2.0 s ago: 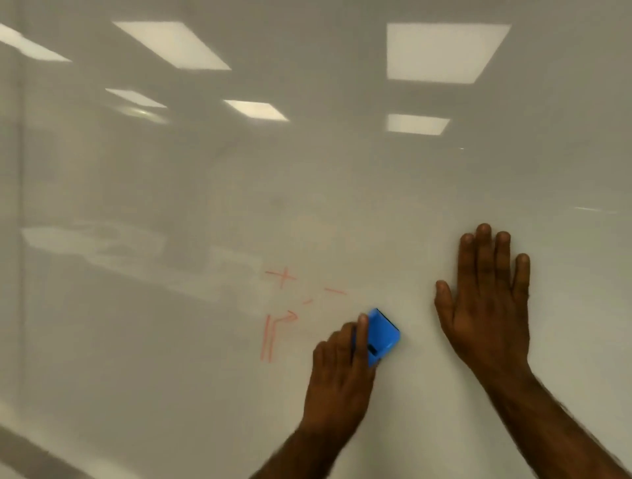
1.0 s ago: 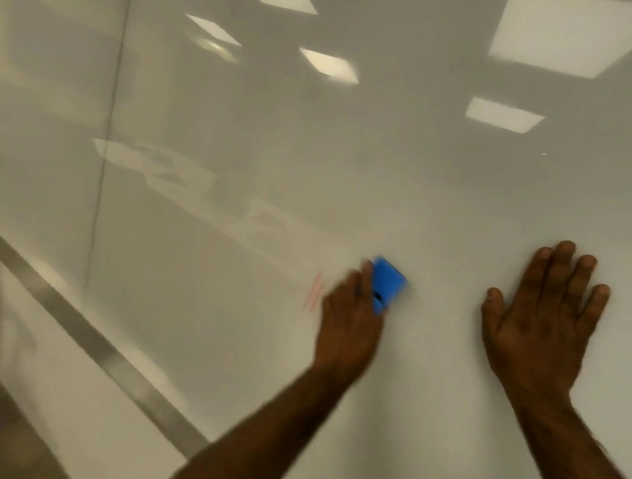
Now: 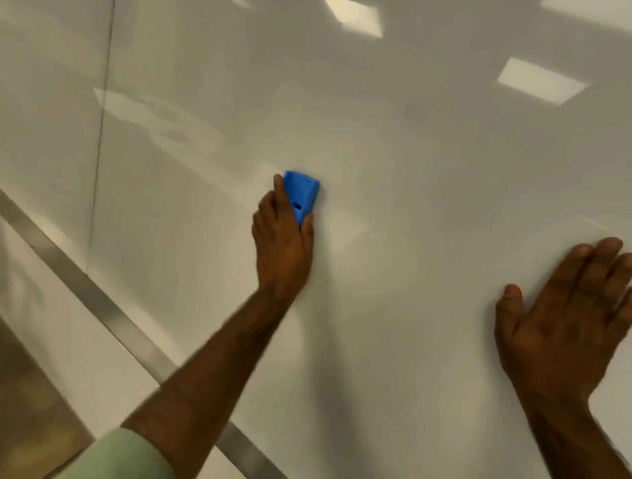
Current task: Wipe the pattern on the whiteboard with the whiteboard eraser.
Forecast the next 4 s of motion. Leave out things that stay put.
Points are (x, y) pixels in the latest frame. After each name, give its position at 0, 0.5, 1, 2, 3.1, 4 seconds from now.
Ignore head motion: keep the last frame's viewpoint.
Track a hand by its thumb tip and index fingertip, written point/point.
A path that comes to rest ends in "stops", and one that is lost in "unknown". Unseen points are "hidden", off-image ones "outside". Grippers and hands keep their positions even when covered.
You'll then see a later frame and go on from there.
blue whiteboard eraser: (298, 202) (291, 249) (286, 183) (277, 93) (327, 92) (339, 104)
left hand: (303, 214)/(269, 182) (299, 262)/(271, 229) (295, 194)/(264, 154) (289, 111)/(257, 64) (349, 70)/(320, 55) (369, 75)/(327, 66)
right hand: (513, 284)/(586, 248) (453, 291)/(510, 252) (403, 271)/(451, 245) (382, 239)/(426, 211) (301, 142)/(343, 103) (310, 141)/(356, 111)

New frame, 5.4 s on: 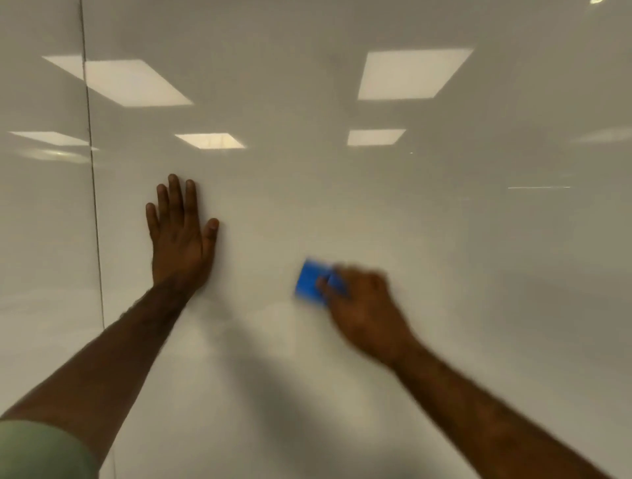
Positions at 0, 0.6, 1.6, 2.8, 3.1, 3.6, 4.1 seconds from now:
blue whiteboard eraser: (328, 284) (284, 285) (341, 133) (415, 381) (349, 346) (264, 249) (298, 239)
left hand: (212, 220)/(186, 186) (217, 228)/(193, 192) (221, 226)/(200, 190) (219, 234)/(197, 196) (221, 237)/(198, 200) (220, 250)/(199, 212) (222, 270)/(205, 234)
right hand: (320, 295)/(322, 280) (295, 293)/(283, 274) (346, 152)/(342, 121) (392, 385)/(419, 375) (334, 365)/(354, 341) (267, 261)/(273, 239) (299, 252)/(305, 229)

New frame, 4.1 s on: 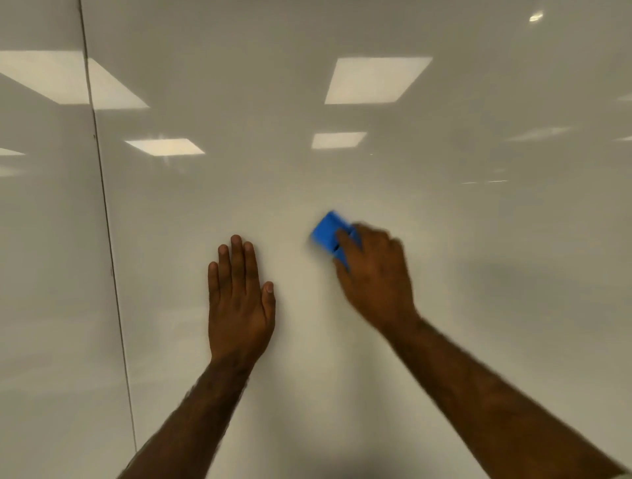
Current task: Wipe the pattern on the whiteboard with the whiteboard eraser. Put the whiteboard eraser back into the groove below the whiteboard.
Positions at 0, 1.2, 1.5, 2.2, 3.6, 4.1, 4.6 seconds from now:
blue whiteboard eraser: (342, 243) (324, 354) (400, 206) (310, 222) (484, 308) (436, 417) outside
left hand: (263, 282)/(242, 245) (274, 388)/(257, 350) (269, 366)/(255, 331) (279, 235)/(263, 195) (323, 230)/(308, 188) (328, 324)/(313, 285) outside/(303, 439)
right hand: (344, 256)/(349, 232) (323, 374)/(315, 356) (386, 214)/(399, 193) (304, 238)/(303, 212) (467, 312)/(472, 320) (411, 433)/(413, 400) outside

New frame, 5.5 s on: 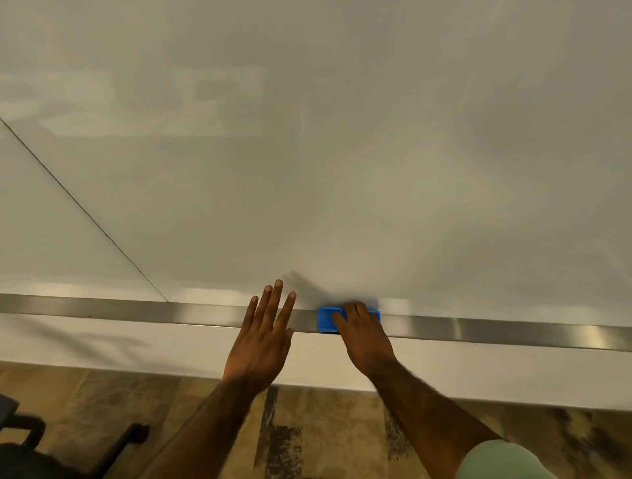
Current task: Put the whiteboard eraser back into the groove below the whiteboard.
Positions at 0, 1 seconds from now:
left hand: (290, 327)/(288, 291) (272, 304)/(272, 266)
right hand: (349, 334)/(337, 314) (372, 382)/(360, 339)

